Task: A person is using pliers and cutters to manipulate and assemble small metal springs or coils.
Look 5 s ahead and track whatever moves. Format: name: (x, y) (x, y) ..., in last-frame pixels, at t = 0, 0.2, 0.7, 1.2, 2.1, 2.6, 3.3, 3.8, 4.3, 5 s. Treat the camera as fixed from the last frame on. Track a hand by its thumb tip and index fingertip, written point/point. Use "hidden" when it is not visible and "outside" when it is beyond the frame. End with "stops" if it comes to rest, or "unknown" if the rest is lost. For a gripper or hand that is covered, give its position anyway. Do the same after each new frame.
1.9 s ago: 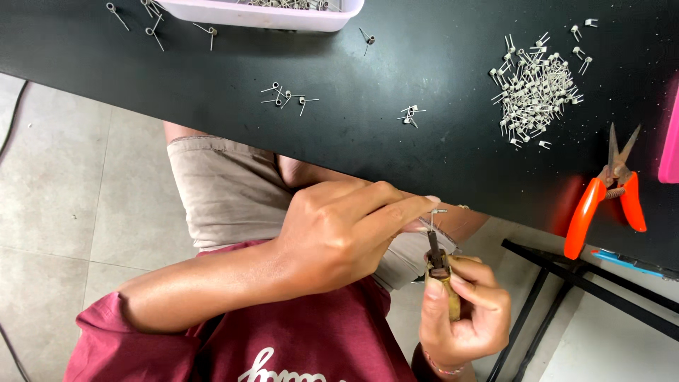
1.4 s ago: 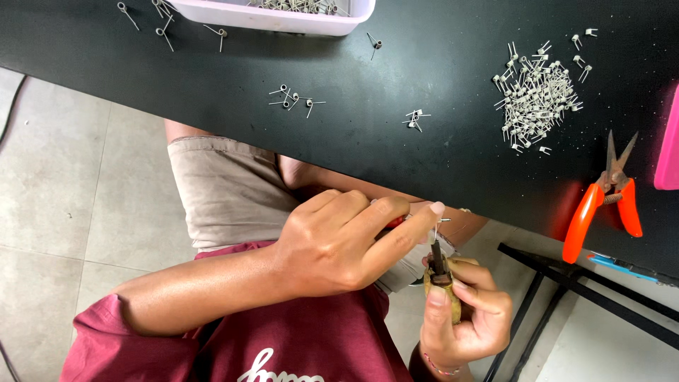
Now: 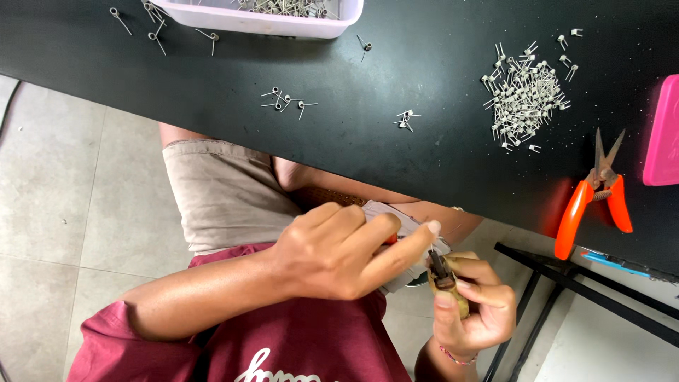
yellow-handled pliers: (445, 282) (444, 273) (447, 277) (440, 268) (441, 266) (442, 273) (446, 280) (445, 281) (451, 289) (452, 294)
small red and black screwdriver: (392, 239) (421, 237) (397, 239) (417, 230) (418, 226) (398, 227) (433, 232) (385, 231) (403, 225) (410, 237)
small metal coil: (434, 240) (432, 236) (437, 238) (427, 228) (428, 225) (435, 230) (439, 235) (437, 236) (443, 241) (439, 247)
left hand: (412, 236)/(428, 228) (408, 227)/(435, 238) (424, 250)/(430, 231) (407, 222)/(436, 230) (407, 216)/(434, 230) (414, 231)/(431, 219) (427, 239)/(440, 227) (424, 231)/(446, 220) (438, 234)/(439, 230) (428, 229)/(437, 239)
right hand: (442, 295)/(466, 291) (445, 288)/(465, 284) (446, 287)/(467, 287) (439, 278)/(459, 278) (440, 278)/(459, 276) (440, 284)/(462, 283) (447, 291)/(467, 291) (444, 293)/(466, 292) (454, 301)/(473, 298) (462, 307)/(472, 299)

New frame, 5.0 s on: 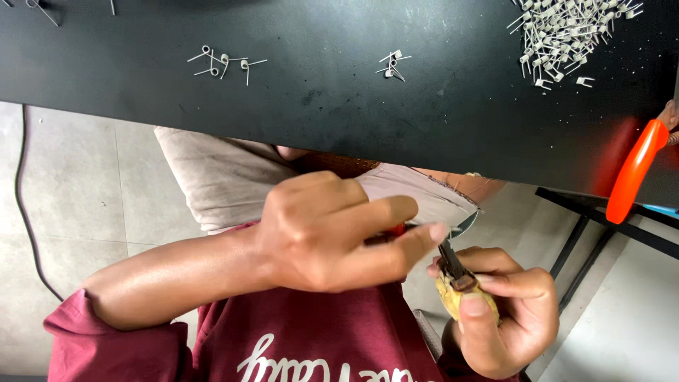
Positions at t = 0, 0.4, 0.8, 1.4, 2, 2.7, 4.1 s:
yellow-handled pliers: (463, 283) (462, 285) (466, 315) (420, 298) (422, 305) (434, 289) (427, 297)
small red and black screwdriver: (397, 229) (441, 259) (430, 341) (402, 371) (400, 344) (387, 343) (388, 334)
small metal coil: (441, 233) (435, 258) (424, 342) (399, 367) (397, 340) (382, 335) (392, 315)
left hand: (420, 218)/(431, 232) (412, 267)/(421, 254) (420, 344)/(415, 325) (383, 348)/(386, 340) (384, 325)/(385, 319) (375, 322)/(369, 318) (373, 303)/(383, 316)
right hand: (473, 301)/(488, 287) (475, 299)/(487, 290) (482, 336)/(482, 302) (429, 314)/(426, 267) (434, 317)/(430, 284) (426, 315)/(451, 309) (414, 319)/(430, 303)

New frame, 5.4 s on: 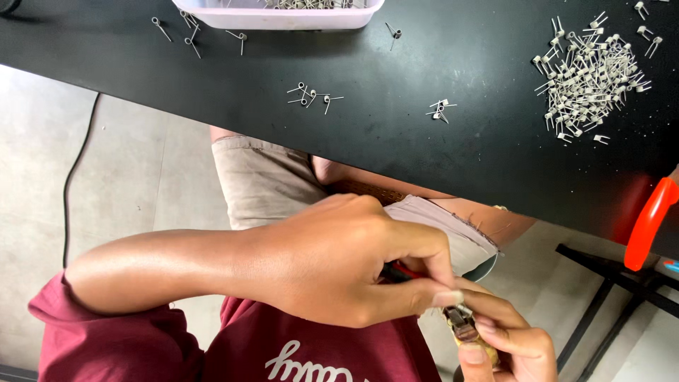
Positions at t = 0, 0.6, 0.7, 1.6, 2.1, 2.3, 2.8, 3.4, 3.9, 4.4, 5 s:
yellow-handled pliers: (465, 329) (462, 312) (463, 312) (463, 305) (471, 305) (469, 304) (470, 323) outside outside outside (491, 370)
small red and black screwdriver: (403, 271) (419, 253) (420, 252) (427, 247) (430, 254) (428, 254) (404, 272) (401, 313) (408, 292) (404, 292) (424, 285)
small metal coil: (456, 302) (470, 278) (471, 277) (477, 268) hidden hidden hidden hidden hidden hidden (446, 332)
left hand: (447, 293)/(438, 295) (455, 268)/(452, 273) (457, 264)/(450, 274) (465, 259)/(452, 258) (474, 269)/(467, 270) (469, 269)/(463, 270) (447, 312)/(452, 308) (415, 377)/(430, 343) (418, 369)/(445, 327) (429, 346)/(441, 333) (444, 327)/(472, 326)
right hand: (473, 346)/(482, 332) (468, 336)/(488, 324) (468, 332)/(488, 324) (469, 326)/(492, 317) (476, 329)/(496, 321) (473, 326)/(493, 317) (471, 332)/(483, 318) (422, 380)/outside (445, 354)/outside (464, 359)/(494, 367) (451, 343)/(487, 343)

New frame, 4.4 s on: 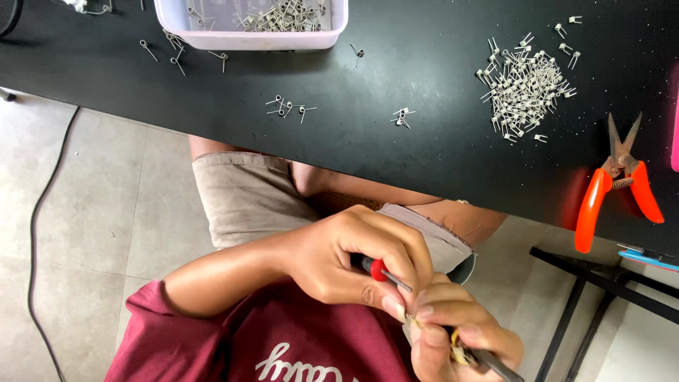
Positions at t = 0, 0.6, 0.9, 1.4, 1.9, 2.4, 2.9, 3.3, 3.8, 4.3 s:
yellow-handled pliers: (463, 350) (459, 338) (460, 332) (450, 327) (451, 273) (408, 269) stops
small red and black screwdriver: (378, 270) (396, 264) (394, 265) (386, 273) (367, 285) (395, 266) (426, 233) (475, 197) (468, 186) (469, 186)
orange-handled cutters: (620, 170) (620, 170) (620, 170) (620, 170) (620, 170) (620, 170) (652, 174) (501, 234) (484, 232) (488, 234)
small metal coil: hidden (419, 309) (419, 303) (420, 305) (421, 308) (450, 279) (478, 237) (533, 201) (529, 184) (531, 186)
left hand: (401, 312)/(412, 303) (413, 296)/(440, 298) (413, 304)/(438, 296) (405, 302)/(421, 304) (405, 294)/(423, 299) (446, 270)/(452, 274) (472, 240)/(482, 241) (528, 198)/(535, 193) (505, 169)/(524, 181) (502, 167)/(526, 183)
right hand: (436, 332)/(462, 336) (426, 323)/(457, 319) (426, 319)/(456, 312) (402, 319)/(441, 310) (422, 271)/(434, 256) (545, 253)/(548, 250) (634, 188)/outside (501, 274)/(534, 222) (484, 270)/(511, 224) (489, 272)/(513, 220)

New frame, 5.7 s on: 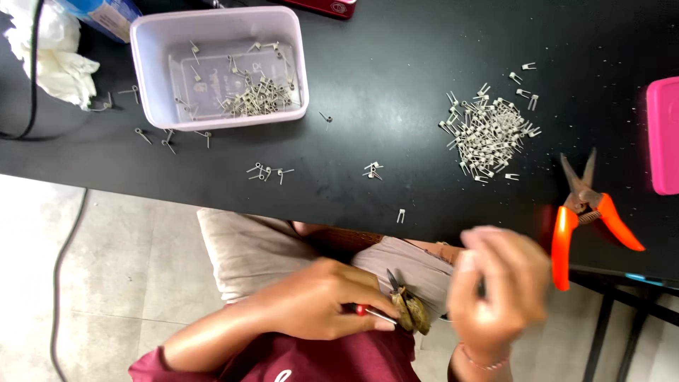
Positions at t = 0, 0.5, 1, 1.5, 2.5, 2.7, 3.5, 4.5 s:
small red and black screwdriver: (362, 310) (378, 300) (380, 296) (383, 295) (375, 304) stops
small metal coil: (401, 214) (401, 214) (401, 214) (426, 230) hidden hidden (424, 238) (437, 170)
left hand: (388, 329)/(401, 318) (393, 313)/(400, 307) (394, 305)/(400, 300) (393, 305)/(398, 298) (389, 314)/(394, 304) (389, 317)/(398, 308) stops
right hand: (480, 248)/(465, 237) (415, 231)/(409, 211) (413, 223)/(409, 207) (427, 241)/(426, 236) (382, 284)/(381, 270) (389, 276)/(387, 254) (458, 229)/(428, 211) (484, 194)/(478, 189)

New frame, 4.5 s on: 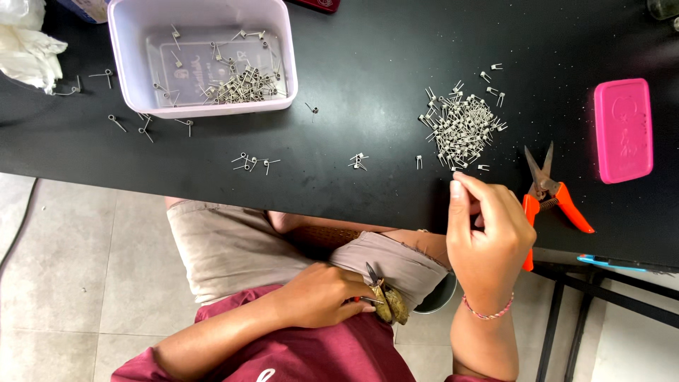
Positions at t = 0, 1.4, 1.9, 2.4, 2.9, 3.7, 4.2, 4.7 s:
small red and black screwdriver: (356, 299) (353, 296) (354, 293) (355, 293) (338, 277) (370, 294) (390, 271) (394, 257)
small metal coil: (356, 166) hidden (381, 172) (366, 184) (382, 227) (407, 290) (393, 272) (399, 257)
left hand: (371, 308)/(377, 299) (367, 307)/(369, 295) (371, 303)/(373, 290) (370, 304)/(374, 292) (363, 283)/(364, 273) (382, 299)/(387, 291) (387, 271)/(383, 268) (390, 250)/(394, 266)
right hand: (462, 182)/(456, 177) (381, 170)/(374, 167) (387, 181)/(384, 174) (377, 189)/(376, 187) (382, 234)/(382, 231) (409, 297)/(427, 293) (397, 276)/(418, 261) (374, 306)/(379, 275)

